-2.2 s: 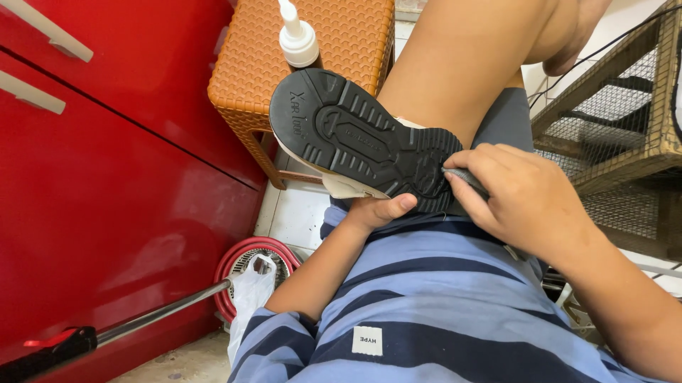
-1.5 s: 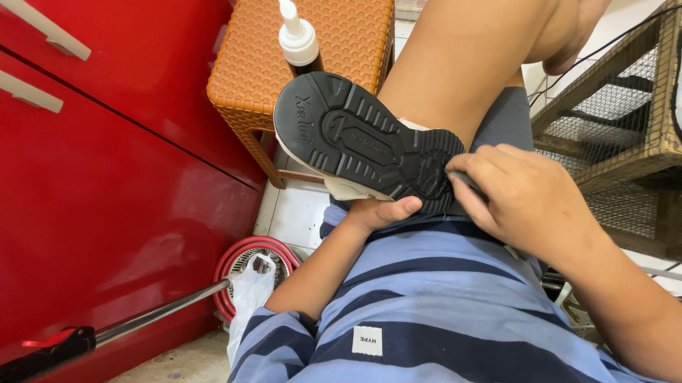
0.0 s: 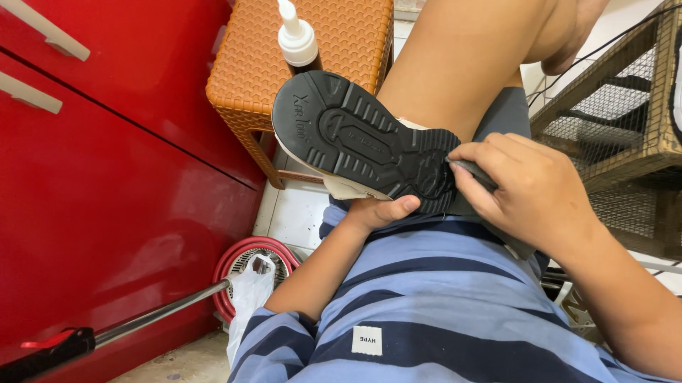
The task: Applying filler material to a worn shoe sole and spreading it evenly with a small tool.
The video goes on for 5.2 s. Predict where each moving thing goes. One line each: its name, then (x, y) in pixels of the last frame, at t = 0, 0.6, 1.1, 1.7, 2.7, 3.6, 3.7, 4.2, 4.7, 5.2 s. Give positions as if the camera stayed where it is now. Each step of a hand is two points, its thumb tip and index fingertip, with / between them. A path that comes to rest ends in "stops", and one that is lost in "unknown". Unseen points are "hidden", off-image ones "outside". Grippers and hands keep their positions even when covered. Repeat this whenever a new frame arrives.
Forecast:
gray cloth: (480, 179) (467, 181) (472, 189) (481, 186) (471, 195) (480, 189) (480, 193) (470, 198) (488, 197) (494, 190)
right hand: (456, 165)/(458, 158) (451, 169)/(455, 161) (455, 177)/(454, 167) (458, 183)/(454, 172) (451, 192)/(450, 184) (456, 194)/(453, 181) (457, 196)/(453, 185) (438, 201)/(436, 189) (483, 171)/(492, 159) (464, 182)/(466, 183)

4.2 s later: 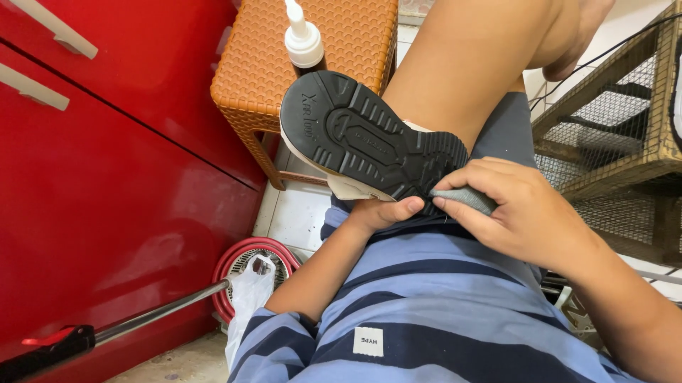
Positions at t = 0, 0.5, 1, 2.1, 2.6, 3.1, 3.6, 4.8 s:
gray cloth: (473, 200) (491, 199) (496, 193) (476, 192) (470, 199) (476, 193) (479, 185) (478, 179)
right hand: (441, 203)/(439, 191) (486, 174)/(495, 162) (467, 185)/(469, 186) (449, 193)/(451, 184) (449, 196)/(450, 190) (454, 192)/(455, 185) (456, 181)/(458, 173) (457, 174)/(461, 164)

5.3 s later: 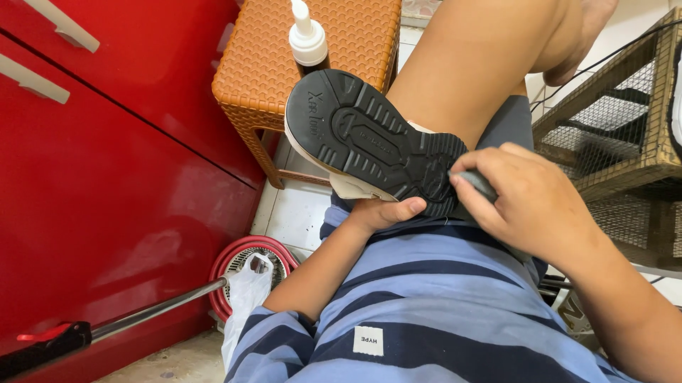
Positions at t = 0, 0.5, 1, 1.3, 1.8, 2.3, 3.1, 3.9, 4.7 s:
gray cloth: (482, 187) (482, 192) (494, 191) (493, 199) (499, 213) (498, 209) (494, 208) (494, 208) (481, 186)
right hand: (458, 183)/(460, 173) (459, 189)/(461, 180) (476, 192)/(474, 177) (481, 160)/(487, 157) (515, 146)/(519, 138) (531, 147)/(537, 156) (473, 172)/(474, 169) (466, 172)/(467, 175) (459, 182)/(461, 171)

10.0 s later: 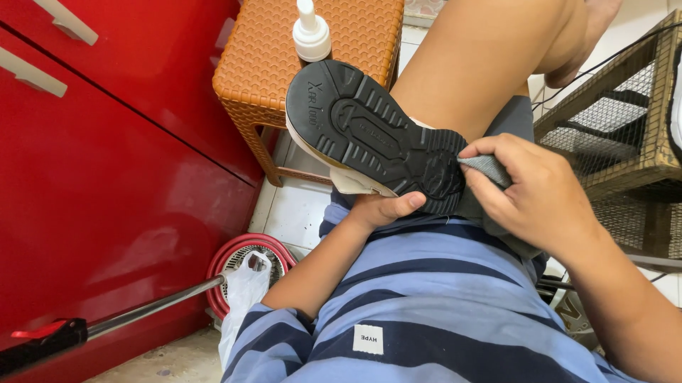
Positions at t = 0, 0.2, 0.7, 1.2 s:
gray cloth: (494, 177) (480, 176) (477, 187) (483, 189)
right hand: (471, 170)/(469, 155) (461, 174)/(462, 157) (465, 190)/(463, 172) (465, 190)/(459, 176)

